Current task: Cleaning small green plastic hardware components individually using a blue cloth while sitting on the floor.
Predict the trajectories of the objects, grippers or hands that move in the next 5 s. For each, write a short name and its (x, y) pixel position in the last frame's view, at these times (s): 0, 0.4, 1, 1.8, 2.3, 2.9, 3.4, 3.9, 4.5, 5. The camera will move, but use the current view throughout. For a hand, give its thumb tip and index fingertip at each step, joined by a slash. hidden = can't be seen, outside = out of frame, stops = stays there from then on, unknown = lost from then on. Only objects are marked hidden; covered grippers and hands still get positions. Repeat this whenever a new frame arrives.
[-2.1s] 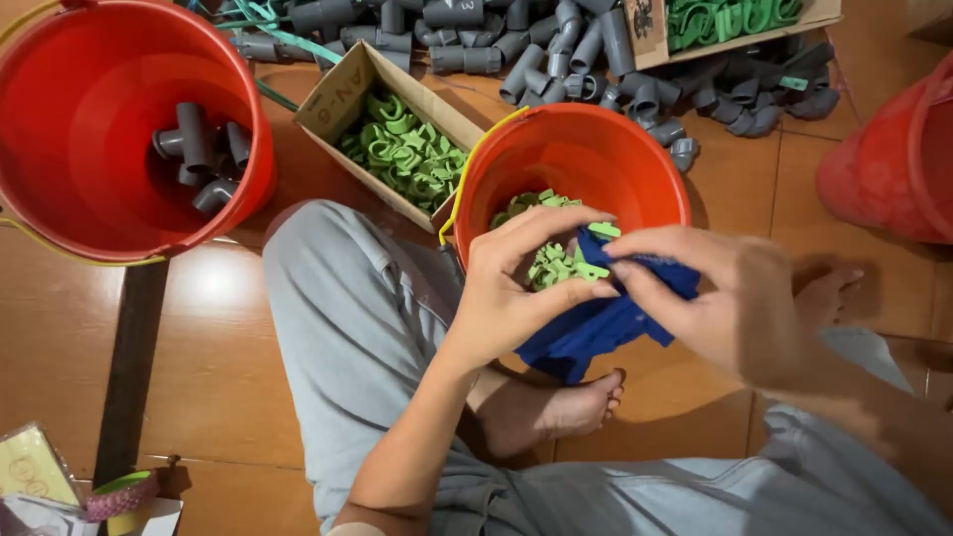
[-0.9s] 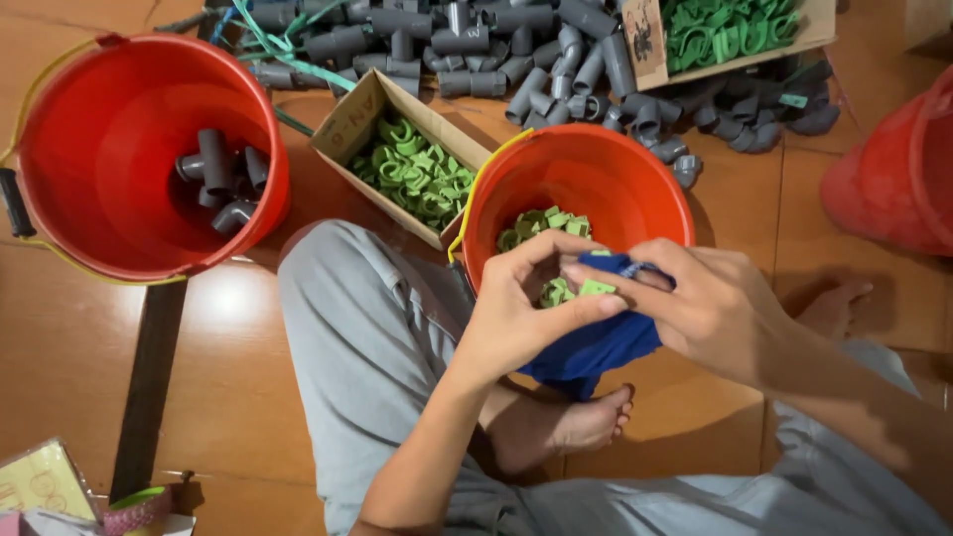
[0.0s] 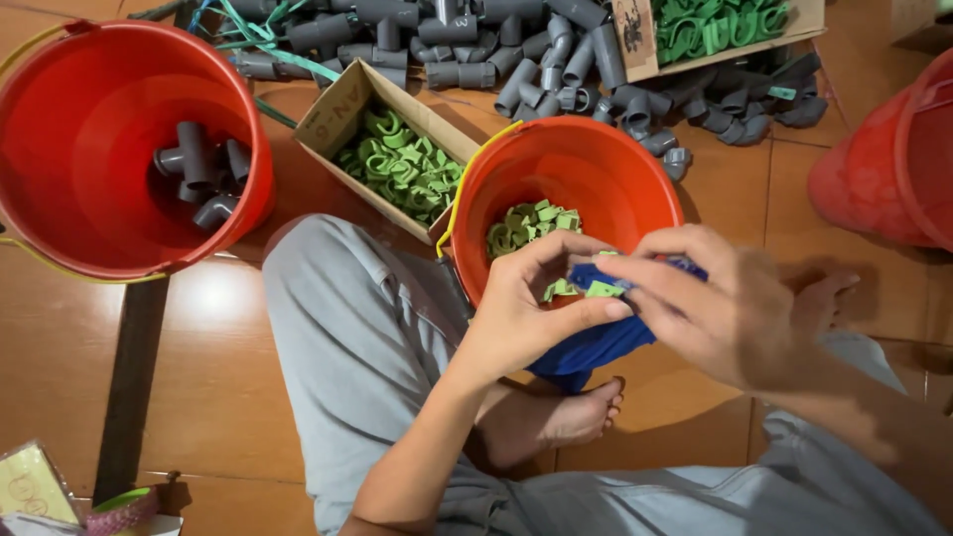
light green plastic pipe clip: (602, 278) (586, 258) (595, 273) (593, 265) (591, 258) (602, 275) (587, 261) (586, 259) (579, 256) (588, 269)
left hand: (618, 317)/(612, 260) (595, 293)/(584, 238) (603, 316)/(599, 247) (606, 289)/(599, 258) (601, 289)/(595, 239) (612, 314)/(606, 252) (596, 284)/(600, 248) (600, 296)/(591, 236) (597, 276)/(590, 251) (604, 306)/(598, 243)
right hand: (640, 285)/(608, 262) (622, 302)/(598, 276) (633, 307)/(578, 289) (649, 273)/(594, 254) (640, 293)/(596, 273) (632, 300)/(598, 281) (642, 287)/(613, 275) (619, 306)/(587, 269) (635, 283)/(604, 266) (625, 303)/(582, 280)

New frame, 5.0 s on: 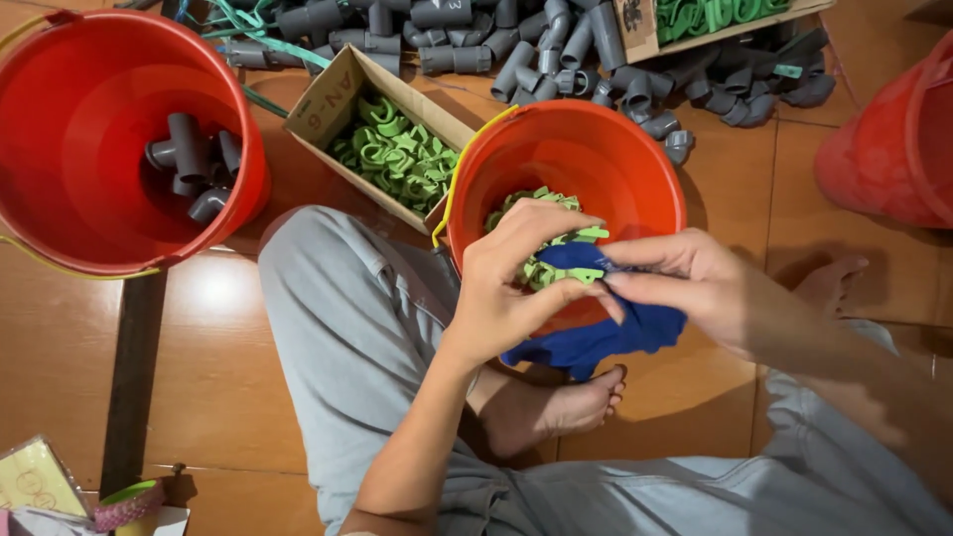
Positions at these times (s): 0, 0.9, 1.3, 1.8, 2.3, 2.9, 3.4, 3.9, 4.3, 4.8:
blue cloth: (608, 328) (600, 329) (590, 323) (596, 331) (589, 320) (617, 333) (587, 325) (624, 305) (608, 305) (587, 321)
light green plastic pipe clip: (582, 255) (577, 253) (587, 251) (578, 254) (576, 244) (583, 256) (578, 254) (593, 243) (564, 245) hidden
left hand: (600, 293)/(592, 227) (594, 296)/(583, 229) (597, 286)/(588, 229) (593, 294)/(586, 228) (588, 269)/(582, 238) (598, 299)/(589, 230) (592, 294)/(585, 229) (600, 266)/(601, 241) (581, 263)/(575, 231) (592, 299)/(583, 270)
right hand: (622, 288)/(577, 266) (616, 295)/(575, 266) (638, 290)/(594, 271) (619, 298)/(579, 266) (633, 274)/(602, 258) (619, 295)/(582, 289) (626, 283)/(576, 254) (676, 235)/(623, 198) (642, 261)/(593, 232) (627, 291)/(592, 277)

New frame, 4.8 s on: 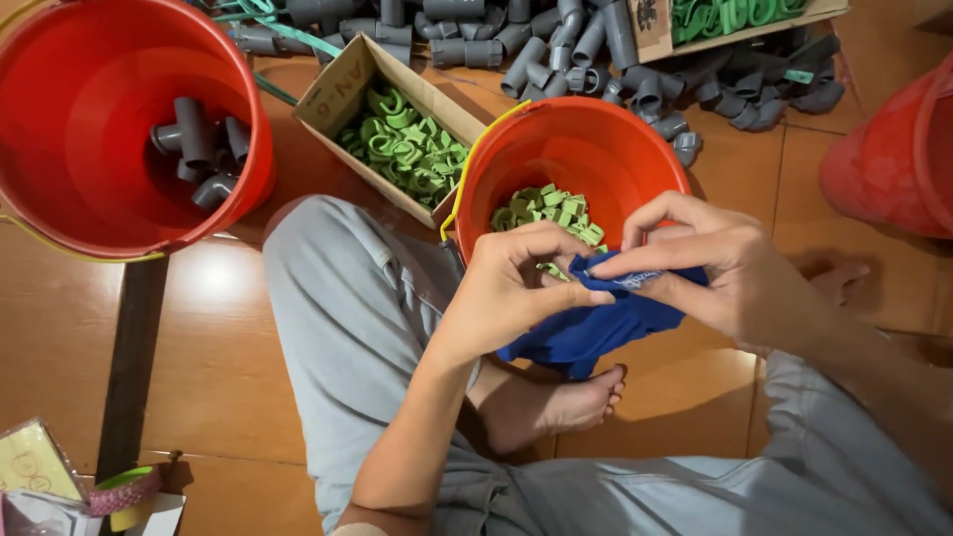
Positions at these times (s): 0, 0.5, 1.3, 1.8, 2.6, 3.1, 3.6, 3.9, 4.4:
blue cloth: (596, 320) (601, 326) (605, 310) (638, 292) (614, 300) (611, 304) (638, 292) (636, 295) (623, 302)
light green plastic pipe clip: hidden hidden (612, 199) (596, 199) hidden hidden (607, 239) (608, 218) (588, 221)
left hand: (601, 299)/(593, 269) (606, 312)/(599, 285) (594, 257)/(596, 226) (601, 243)/(595, 216) (589, 247)/(590, 222) (586, 245)/(587, 217) (615, 257)/(618, 235) (590, 231)/(614, 228) (571, 231)/(607, 208)
right hand: (636, 292)/(603, 277) (641, 293)/(605, 286) (626, 266)/(599, 223) (642, 220)/(628, 197) (618, 212)/(602, 188) (623, 211)/(603, 188) (633, 188)/(624, 210) (651, 191)/(632, 178) (613, 226)/(590, 211)

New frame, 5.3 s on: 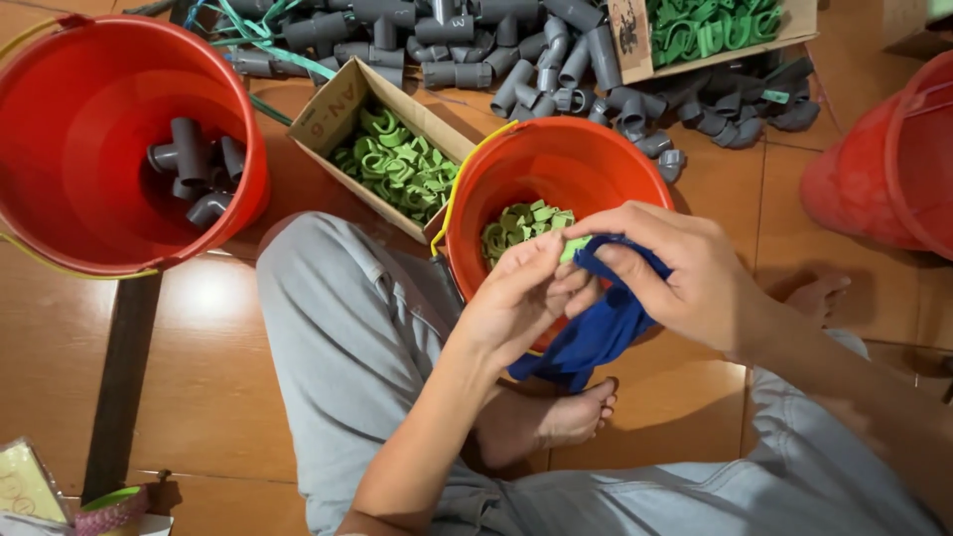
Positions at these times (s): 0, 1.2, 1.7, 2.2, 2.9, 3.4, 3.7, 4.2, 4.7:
blue cloth: (608, 317) (597, 324) (625, 305) (599, 312) stops
light green plastic pipe clip: (575, 247) (576, 247) (565, 219) (566, 217) (567, 213) (572, 232) (567, 227) (569, 228) (559, 226)
left hand: (556, 243)/(573, 253) (554, 238)/(562, 261) (556, 223)/(585, 232) (557, 226)/(595, 228) (545, 225)/(588, 231) (548, 229)/(593, 251) (555, 231)/(599, 248) (543, 225)/(579, 247) (559, 218)/(600, 240)
right hand: (607, 257)/(580, 231) (613, 257)/(577, 230) (650, 186)/(647, 177) (578, 207)/(559, 198) (563, 234)/(561, 194) (568, 246)/(559, 215) (563, 236)/(557, 208) (560, 260)/(559, 214) (561, 224)/(552, 211)

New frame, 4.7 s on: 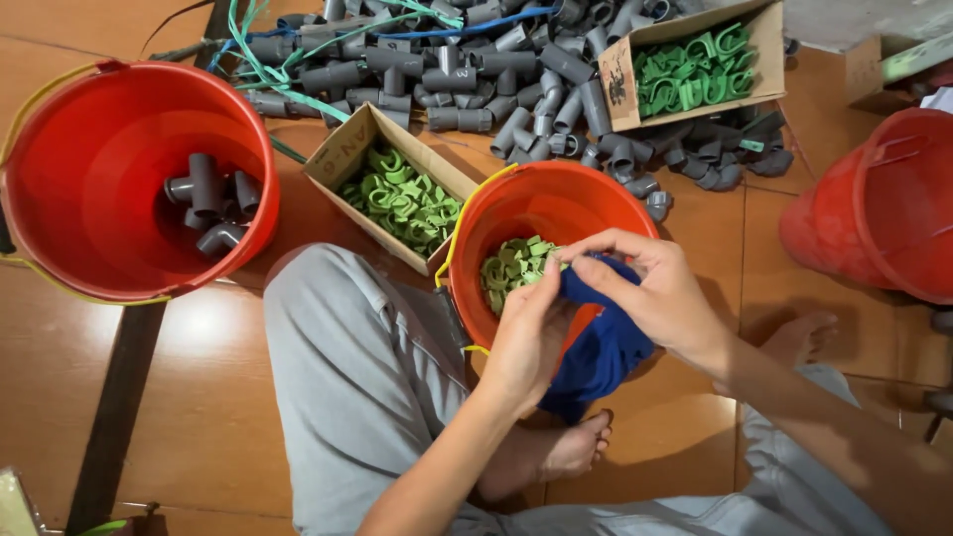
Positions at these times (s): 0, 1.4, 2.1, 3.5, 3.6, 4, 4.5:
blue cloth: (600, 342) (632, 386) (619, 403) (620, 395) (625, 383) (625, 368) (634, 346)
light green plastic pipe clip: (557, 261) (613, 319) (607, 311) (609, 313) (604, 307) (589, 288) hidden
left hand: (558, 253)/(595, 274) (605, 294)/(601, 336) (577, 297)/(586, 336) (578, 292)/(595, 332) (609, 299)/(631, 326) (607, 298)/(612, 301) (419, 198)/(392, 195)
right hand: (559, 259)/(551, 247) (602, 328)/(598, 295) (589, 333)/(590, 276) (593, 334)/(590, 294) (613, 305)/(602, 294) (630, 274)/(622, 274) (666, 256)/(641, 228)

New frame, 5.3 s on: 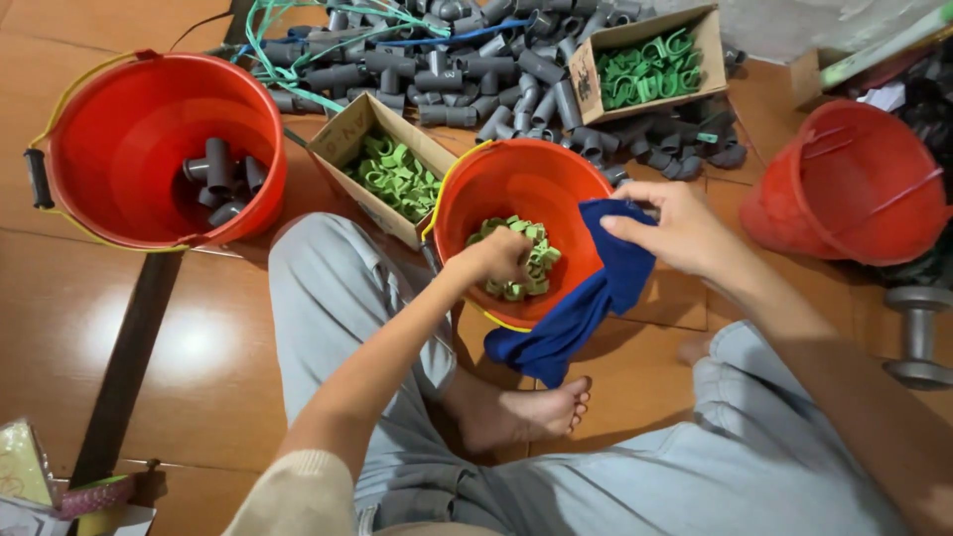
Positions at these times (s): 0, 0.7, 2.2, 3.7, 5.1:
blue cloth: (593, 298) (588, 265) (565, 330) (560, 326) (565, 319)
light green plastic pipe clip: hidden (598, 177) (583, 196) (592, 222) (555, 202)
left hand: (527, 284)/(521, 268) (611, 226)/(605, 143) (578, 220)/(581, 170) (596, 232)/(607, 193) (562, 235)/(556, 171)
right hand: (604, 229)/(606, 212) (672, 135)/(660, 84) (604, 235)/(578, 219) (600, 262)/(586, 245) (571, 234)/(559, 210)

